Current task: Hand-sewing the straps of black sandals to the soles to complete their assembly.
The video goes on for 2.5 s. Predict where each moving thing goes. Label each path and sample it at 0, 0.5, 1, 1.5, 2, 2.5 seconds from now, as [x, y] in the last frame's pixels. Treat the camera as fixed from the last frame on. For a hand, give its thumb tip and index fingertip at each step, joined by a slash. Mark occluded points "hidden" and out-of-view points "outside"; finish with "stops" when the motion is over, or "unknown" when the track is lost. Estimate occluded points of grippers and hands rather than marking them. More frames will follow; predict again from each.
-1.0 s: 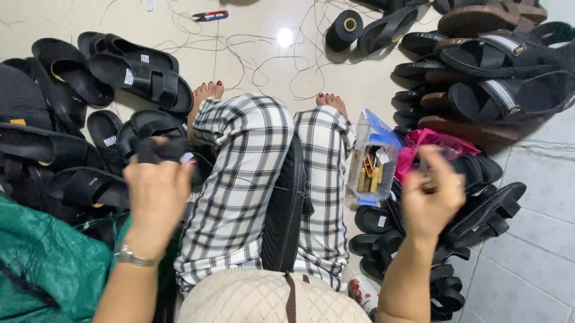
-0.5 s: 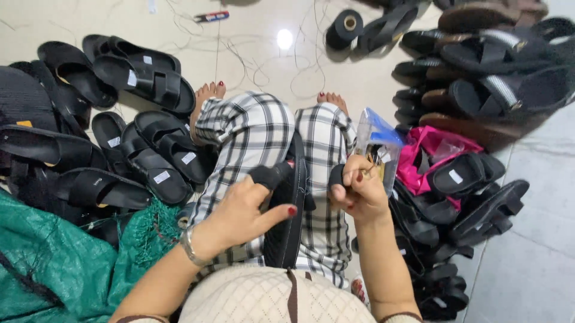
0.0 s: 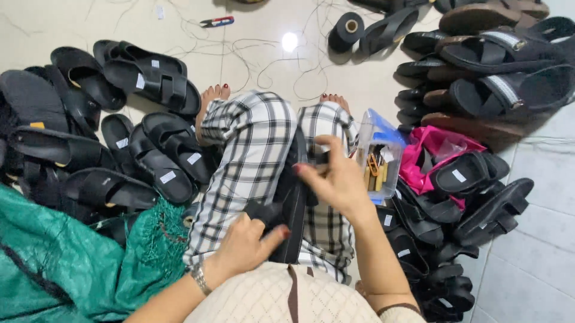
black sandal: [289, 196] [290, 182] [290, 173] [290, 170] [285, 163] [289, 176]
sewing awl: [320, 169] [309, 174] [311, 180] [310, 175] [305, 169] [302, 169]
left hand: [284, 237]/[257, 237] [284, 240]/[272, 223] [273, 190]/[255, 132] [292, 198]/[299, 137] [292, 193]/[289, 140] [294, 196]/[290, 142]
right hand: [299, 167]/[314, 143] [286, 174]/[302, 144] [333, 194]/[310, 175] [334, 187]/[307, 170] [332, 186]/[306, 165] [325, 178]/[302, 167]

